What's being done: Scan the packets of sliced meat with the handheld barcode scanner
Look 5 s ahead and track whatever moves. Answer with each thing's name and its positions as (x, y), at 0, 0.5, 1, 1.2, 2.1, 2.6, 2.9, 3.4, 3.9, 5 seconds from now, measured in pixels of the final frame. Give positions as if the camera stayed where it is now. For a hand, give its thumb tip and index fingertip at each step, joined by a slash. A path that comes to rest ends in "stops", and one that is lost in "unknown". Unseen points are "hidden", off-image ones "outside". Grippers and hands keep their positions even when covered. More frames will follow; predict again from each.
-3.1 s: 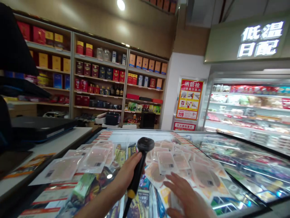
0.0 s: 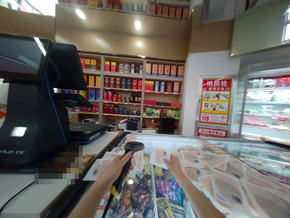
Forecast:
black and yellow barcode scanner: (127, 162) (110, 167) (121, 163) (133, 163) (146, 170) (148, 173) (149, 173) (151, 175) (125, 169) (127, 178)
sliced meat packet: (190, 159) (190, 159) (190, 159) (190, 159) (183, 158) (178, 157) (178, 157) (177, 157) hidden (142, 172)
left hand: (133, 152)/(132, 163) (116, 158)/(116, 168) (126, 156)/(125, 169) (138, 158)/(136, 172) (149, 163)/(149, 179) (151, 166)/(150, 181) (151, 167)/(152, 181) (151, 168)/(153, 181) (130, 160)/(129, 173) (133, 167)/(132, 182)

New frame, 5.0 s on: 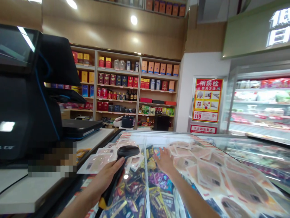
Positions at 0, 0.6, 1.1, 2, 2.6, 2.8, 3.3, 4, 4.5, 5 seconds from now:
black and yellow barcode scanner: (121, 168) (133, 163) (133, 164) (130, 164) (127, 165) (127, 166) (127, 166) (129, 169) (112, 166) (81, 175)
sliced meat packet: (184, 163) (181, 163) (178, 162) (170, 161) (168, 162) (168, 162) (167, 165) (163, 152) (155, 153) (127, 161)
left hand: (125, 158)/(125, 171) (139, 156)/(136, 168) (138, 155)/(136, 169) (135, 153)/(134, 164) (131, 155)/(131, 166) (131, 155)/(132, 167) (131, 155)/(131, 168) (134, 157)/(134, 169) (118, 154)/(117, 166) (90, 160)/(91, 174)
right hand: (155, 155)/(160, 148) (182, 157)/(181, 154) (177, 159)/(174, 158) (177, 160)/(175, 160) (173, 164)/(172, 154) (173, 164)/(171, 161) (171, 167)/(172, 163) (167, 150)/(167, 152) (161, 151)/(161, 152) (134, 158)/(131, 155)

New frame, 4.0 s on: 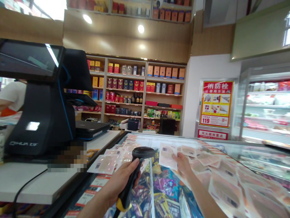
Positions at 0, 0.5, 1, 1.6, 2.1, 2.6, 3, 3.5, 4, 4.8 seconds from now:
black and yellow barcode scanner: (136, 170) (120, 166) (93, 172) (130, 170) (137, 173) (131, 175) (133, 176) (91, 174) (84, 176) (134, 170)
sliced meat packet: (168, 156) (160, 157) (133, 163) (137, 166) (137, 166) (137, 166) (137, 166) (137, 166) hidden hidden
sliced meat packet: hidden hidden (185, 173) (184, 172) (178, 158) (164, 152) (165, 152) (141, 156) (129, 163) hidden
left hand: (141, 159)/(140, 170) (125, 155)/(125, 166) (101, 159)/(101, 172) (137, 159)/(136, 173) (142, 161)/(141, 174) (137, 163)/(137, 178) (138, 163)/(138, 178) (101, 161)/(99, 175) (93, 165)/(92, 181) (140, 160)/(138, 176)
right hand: (173, 154)/(172, 156) (166, 155)/(167, 156) (140, 160)/(137, 157) (186, 177)/(188, 170) (184, 155)/(185, 160) (170, 150)/(171, 154) (170, 150)/(171, 154) (150, 151)/(148, 156) (141, 154)/(141, 155) (179, 166)/(181, 158)

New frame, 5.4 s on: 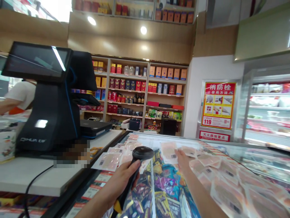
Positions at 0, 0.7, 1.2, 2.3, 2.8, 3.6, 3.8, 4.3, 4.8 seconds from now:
black and yellow barcode scanner: (135, 169) (130, 172) (131, 173) (136, 171) (120, 163) (100, 170) (117, 167) (138, 167) (142, 168)
sliced meat packet: (169, 153) (160, 149) (160, 148) (163, 149) (151, 156) (127, 171) stops
left hand: (141, 160)/(139, 174) (136, 162)/(134, 175) (136, 163)/(136, 176) (143, 160)/(141, 172) (126, 152)/(124, 164) (109, 159)/(106, 173) (124, 158)/(122, 171) (144, 158)/(142, 173) (149, 160)/(146, 174)
right hand: (177, 150)/(175, 152) (169, 146)/(167, 146) (169, 146)/(169, 146) (172, 147)/(172, 147) unknown

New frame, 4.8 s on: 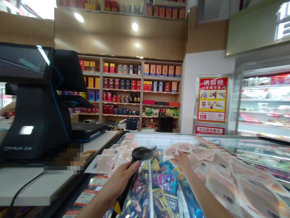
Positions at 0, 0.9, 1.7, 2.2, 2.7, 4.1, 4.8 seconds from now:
black and yellow barcode scanner: (134, 170) (140, 172) (136, 172) (145, 172) (149, 168) (141, 155) (134, 151)
sliced meat packet: (171, 151) (167, 148) (165, 148) (165, 147) (165, 146) hidden hidden
left hand: (141, 161)/(138, 175) (146, 162)/(144, 176) (140, 160)/(139, 173) (148, 160)/(148, 175) (153, 158)/(153, 170) (145, 147)/(146, 158) (138, 145)/(139, 151)

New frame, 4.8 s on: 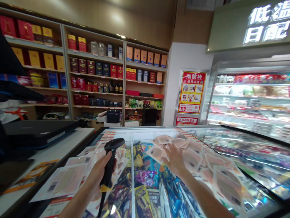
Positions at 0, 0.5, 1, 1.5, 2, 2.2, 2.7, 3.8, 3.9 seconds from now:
black and yellow barcode scanner: (110, 161) (117, 165) (117, 172) (104, 179) (39, 202) (10, 214) (53, 199) (102, 188) (102, 190)
sliced meat packet: (157, 153) (155, 158) (149, 151) (149, 153) (122, 160) (108, 163) (109, 167) hidden hidden
sliced meat packet: (164, 140) (164, 140) (164, 140) (164, 140) (164, 140) (164, 140) (164, 140) (157, 141) (152, 140)
left hand: (115, 153)/(117, 159) (119, 156)/(123, 164) (121, 159)/(125, 170) (112, 164)/(112, 176) (53, 180)/(58, 193) (32, 187)/(36, 201) (66, 180)/(69, 192) (111, 174)/(110, 187) (111, 175)/(110, 189)
right hand: (164, 157)/(164, 148) (157, 153)/(158, 150) (154, 149)/(154, 146) (153, 149)/(152, 146) unknown

